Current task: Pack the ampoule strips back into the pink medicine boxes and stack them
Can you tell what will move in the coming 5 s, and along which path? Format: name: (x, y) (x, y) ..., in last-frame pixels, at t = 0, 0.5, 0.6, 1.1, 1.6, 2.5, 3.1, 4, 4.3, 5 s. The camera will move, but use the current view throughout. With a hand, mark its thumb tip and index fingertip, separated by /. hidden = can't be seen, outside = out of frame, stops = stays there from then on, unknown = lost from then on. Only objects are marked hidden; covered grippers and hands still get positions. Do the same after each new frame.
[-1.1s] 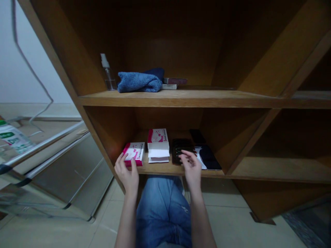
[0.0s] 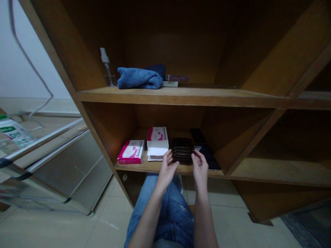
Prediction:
stack of brown ampoule strips: (183, 149) (183, 149) (184, 148) (170, 149) (164, 152) (167, 163) (160, 161) (167, 153) stops
left hand: (178, 161)/(171, 150) (177, 160)/(171, 151) (177, 158)/(171, 149) (164, 151)/(161, 146) (164, 161)/(154, 145) (161, 166)/(157, 153) (152, 154)/(153, 149) (164, 159)/(159, 148) (165, 165)/(156, 148) (166, 159)/(160, 150)
right hand: (193, 154)/(194, 150) (193, 155)/(196, 153) (194, 155)/(197, 152) (183, 155)/(185, 151) (172, 162)/(177, 148) (169, 167)/(176, 148) (172, 159)/(167, 160) (171, 163)/(175, 151) (170, 166)/(174, 153) (169, 165)/(170, 158)

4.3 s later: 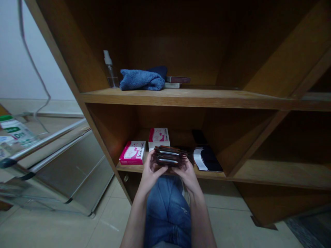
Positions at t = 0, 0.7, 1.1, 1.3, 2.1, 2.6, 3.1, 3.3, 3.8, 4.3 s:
stack of brown ampoule strips: (169, 157) (168, 156) (161, 157) (160, 157) (173, 159) (171, 160) (170, 161) (170, 161) (168, 160) (166, 161)
folded white paper leaflet: (199, 158) (199, 158) (199, 158) (197, 157) (191, 147) (172, 144) (169, 137) (169, 138) (171, 138) (162, 146)
left hand: (167, 166)/(158, 150) (168, 160)/(162, 151) (159, 157)/(156, 153) (157, 157)/(154, 152) (168, 159)/(166, 154) (168, 160)/(165, 154) (166, 161)/(164, 155) (166, 161)/(163, 154) (165, 161)/(161, 153) (162, 160)/(159, 153)
right hand: (172, 168)/(175, 154) (171, 166)/(172, 159) (185, 160)/(183, 154) (198, 155)/(199, 150) (197, 138)/(195, 139) (178, 144)/(177, 145) (176, 135)/(176, 134) (174, 134)/(174, 134) (174, 135)/(174, 135) (167, 149)/(166, 150)

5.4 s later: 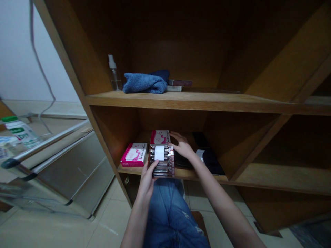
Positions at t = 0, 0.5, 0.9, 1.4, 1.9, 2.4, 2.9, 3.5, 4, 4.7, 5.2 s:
stack of brown ampoule strips: (163, 161) (164, 161) (160, 158) (160, 153) (160, 150) (163, 147) (162, 146) hidden hidden hidden hidden
left hand: (158, 160)/(156, 156) (160, 157)/(161, 157) (157, 154)/(157, 156) (157, 152)/(158, 150) (159, 153)/(153, 151) (156, 146)/(154, 145) (156, 147)/(152, 143) (159, 156)/(155, 142) (158, 148)/(155, 141) (162, 159)/(161, 146) (160, 154)/(159, 146)
right hand: (169, 142)/(167, 134) (169, 150)/(163, 140) (172, 150)/(164, 140) (172, 149)/(163, 142) (173, 149)/(163, 141) (171, 149)/(164, 140) (169, 145)/(163, 141) (169, 147)/(164, 140) (170, 145)/(164, 141) (163, 145)/(165, 141) (163, 144)/(164, 141)

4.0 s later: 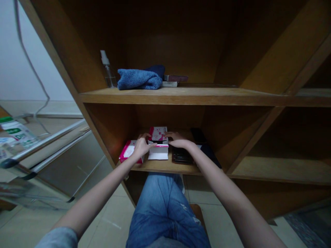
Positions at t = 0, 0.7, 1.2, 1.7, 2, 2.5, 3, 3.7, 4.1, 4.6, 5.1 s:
pink and white medicine box: (159, 136) (159, 135) (158, 136) (158, 136) (159, 137) (159, 136) (158, 137) (159, 137) (159, 136) (138, 137) (133, 147)
left hand: (155, 145)/(152, 138) (159, 156)/(158, 143) (157, 151)/(156, 142) (156, 146)/(155, 142) (156, 143)/(153, 142) (154, 143)/(153, 143) (153, 143)/(153, 142) (154, 142)/(151, 136) (154, 138)/(154, 134) (133, 143)/(131, 136) (126, 151)/(127, 145)
right hand: (167, 142)/(161, 138) (160, 141)/(163, 138) (160, 141)/(162, 137) (161, 143)/(161, 138) (160, 142)/(161, 138) (162, 140)/(161, 138) (162, 142)/(161, 137) (163, 142)/(162, 137) (163, 140)/(161, 136) (144, 143)/(143, 140) (142, 155)/(134, 147)

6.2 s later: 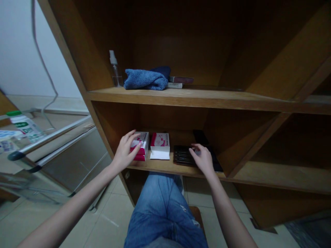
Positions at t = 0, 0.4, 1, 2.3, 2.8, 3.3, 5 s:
stack of brown ampoule strips: (184, 156) (185, 155) (185, 155) (163, 156) (162, 172) (163, 166) (166, 170)
left hand: (141, 145)/(141, 136) (175, 165)/(174, 152) (175, 162)/(173, 151) (150, 157)/(152, 156) (142, 157)/(144, 161) (150, 159)/(149, 158) unknown
right hand: (190, 149)/(190, 146) (192, 154)/(193, 151) (190, 155)/(193, 151) (170, 167)/(179, 149) (164, 177)/(163, 158) (164, 176)/(164, 162) (165, 179)/(164, 162)

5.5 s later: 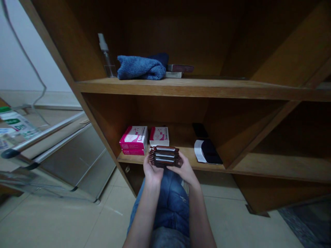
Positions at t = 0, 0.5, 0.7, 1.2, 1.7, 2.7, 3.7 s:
stack of brown ampoule strips: (165, 156) (173, 151) (172, 152) (161, 151) (169, 155) (177, 162) (179, 166)
folded white paper leaflet: (199, 151) (199, 151) (199, 151) (199, 151) (194, 143) (179, 148) (181, 156)
left hand: (151, 154)/(154, 150) (160, 148)/(164, 146) (168, 151)/(166, 146) (156, 151)/(157, 148) (163, 153)/(166, 150) (169, 153)/(171, 153) (175, 160)/(174, 157)
right hand: (167, 167)/(170, 151) (177, 154)/(176, 148) (179, 153)/(175, 148) (202, 158)/(202, 155) (190, 153)/(190, 149) (183, 152)/(183, 148) (186, 154)/(187, 152)

